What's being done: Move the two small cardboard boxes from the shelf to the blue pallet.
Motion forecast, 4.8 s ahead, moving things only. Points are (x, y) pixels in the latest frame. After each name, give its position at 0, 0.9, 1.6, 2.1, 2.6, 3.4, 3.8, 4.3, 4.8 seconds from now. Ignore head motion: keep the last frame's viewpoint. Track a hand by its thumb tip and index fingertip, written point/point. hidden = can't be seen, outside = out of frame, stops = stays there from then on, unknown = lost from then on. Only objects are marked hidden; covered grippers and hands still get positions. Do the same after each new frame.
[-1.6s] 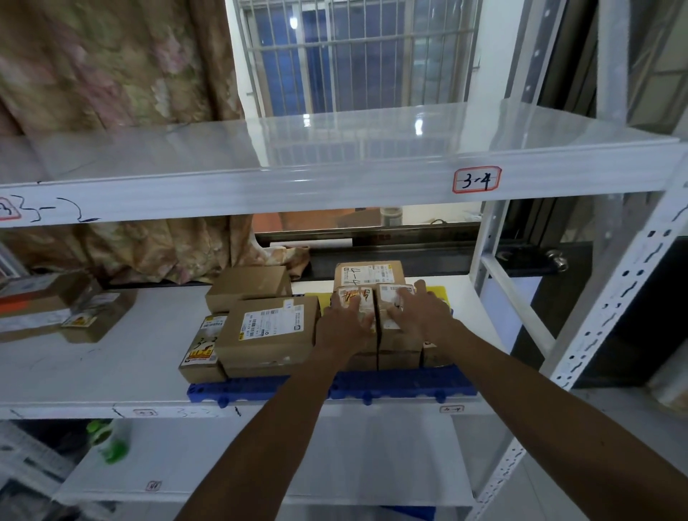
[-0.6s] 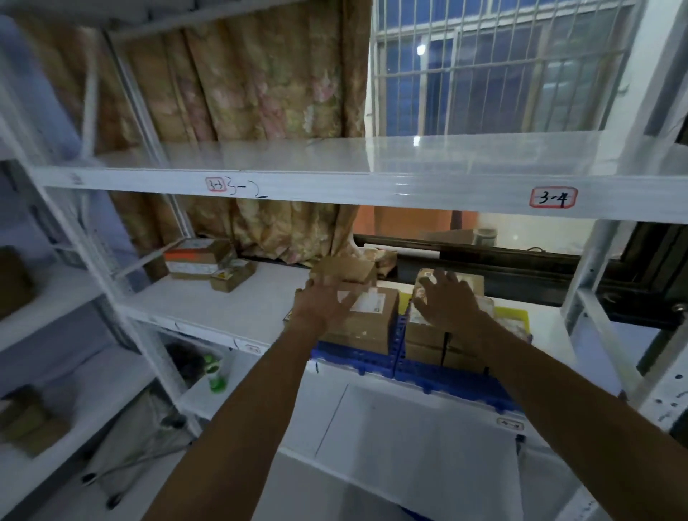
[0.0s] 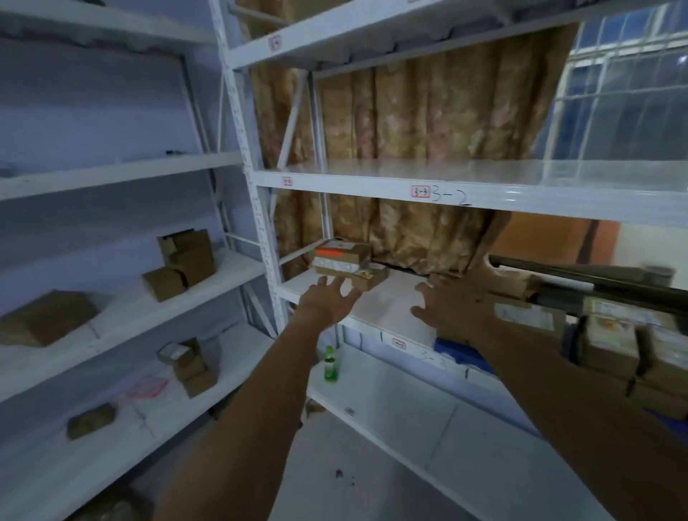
small cardboard box with label: (370, 276) (370, 276) (370, 276) (370, 276) (372, 270) (385, 264) (404, 271) (435, 294) (494, 322)
left hand: (364, 286)/(342, 278) (282, 286)/(270, 278) (330, 273)/(327, 264) (321, 271)/(324, 264) (327, 276)/(331, 271) (336, 274)/(343, 267) (357, 277)/(369, 268) (378, 295)/(393, 285) (417, 320)/(432, 310)
right hand: (409, 305)/(419, 284) (323, 286)/(336, 270) (353, 268)/(374, 256) (348, 266)/(366, 260) (347, 275)/(365, 267) (363, 270)/(379, 261) (377, 275)/(396, 263) (401, 295)/(425, 283) (453, 324)/(486, 311)

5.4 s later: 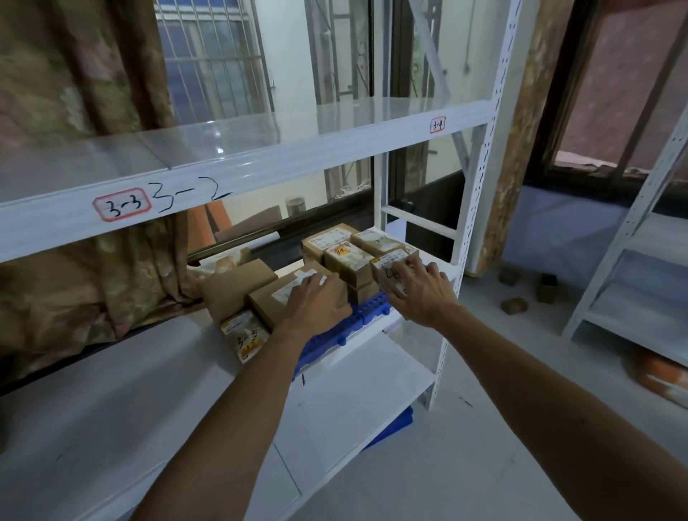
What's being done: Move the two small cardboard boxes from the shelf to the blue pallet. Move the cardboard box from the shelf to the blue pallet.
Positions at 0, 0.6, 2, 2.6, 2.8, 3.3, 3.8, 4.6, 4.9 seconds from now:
small cardboard box with label: (393, 270) (416, 224) (393, 230) (391, 237) (391, 236) hidden hidden hidden hidden
left hand: (348, 302)/(337, 291) (377, 258)/(359, 234) (388, 242)/(353, 229) (382, 250)/(347, 235) (381, 251)/(346, 236) (367, 238)/(323, 234) (252, 339)/(171, 336) outside outside
right hand: (386, 295)/(393, 264) (412, 232)/(420, 219) (394, 230)/(401, 220) (392, 237)/(399, 229) (392, 233)/(398, 225) (360, 222)/(360, 217) (280, 296)/(277, 293) outside/(35, 473) outside

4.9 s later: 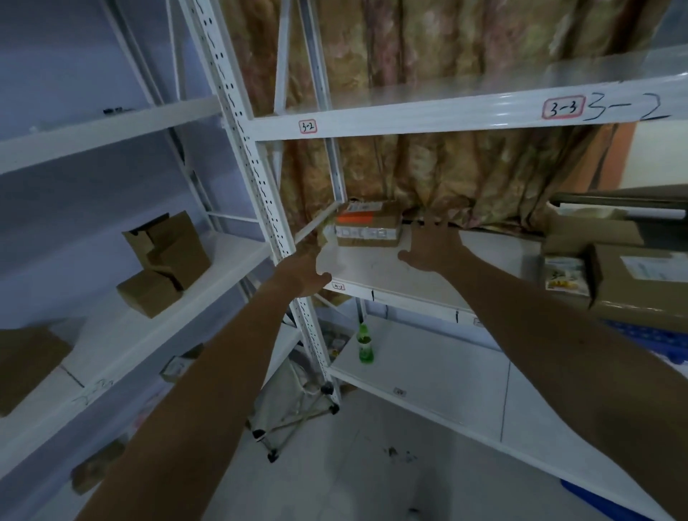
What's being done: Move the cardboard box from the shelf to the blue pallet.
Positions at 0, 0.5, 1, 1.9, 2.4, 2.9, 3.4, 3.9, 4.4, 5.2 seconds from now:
cardboard box with orange stripe: (368, 223) (368, 223) (375, 226) (382, 233) (382, 239) (400, 226) (429, 216) (498, 224) outside (659, 223)
left hand: (331, 276)/(320, 251) (352, 234)/(338, 217) (356, 228)/(349, 208) (359, 232)/(348, 204) (360, 238)/(351, 208) (379, 225)/(368, 189) (402, 220)/(392, 176) (453, 238)/(449, 173) (677, 291)/(661, 185) (678, 242)/(651, 168)
right hand: (397, 253)/(416, 218) (393, 235)/(404, 209) (376, 235)/(390, 208) (374, 236)/(381, 203) (374, 239)/(382, 206) (395, 226)/(404, 186) (420, 222)/(440, 171) (475, 245)/(520, 178) outside outside

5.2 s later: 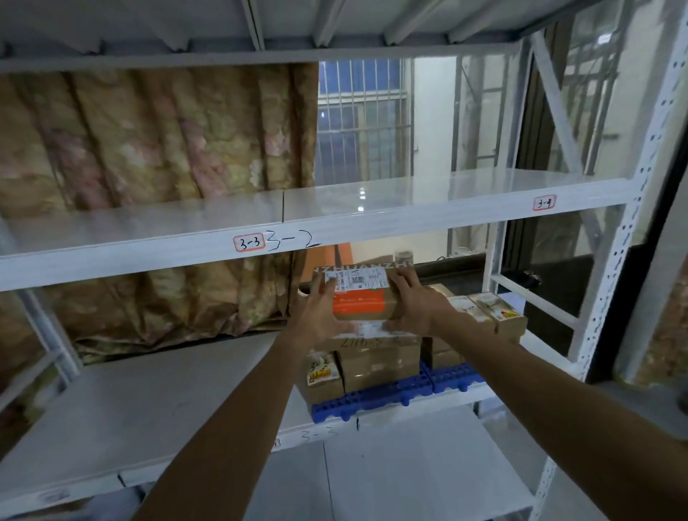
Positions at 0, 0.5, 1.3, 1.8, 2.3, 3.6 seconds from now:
cardboard box with orange stripe: (362, 302) (338, 284) (335, 290) stops
left hand: (364, 328)/(334, 274) (337, 303)/(315, 264) (334, 304)/(310, 273) stops
right hand: (383, 329)/(390, 269) (353, 301)/(356, 257) (348, 304)/(351, 272) stops

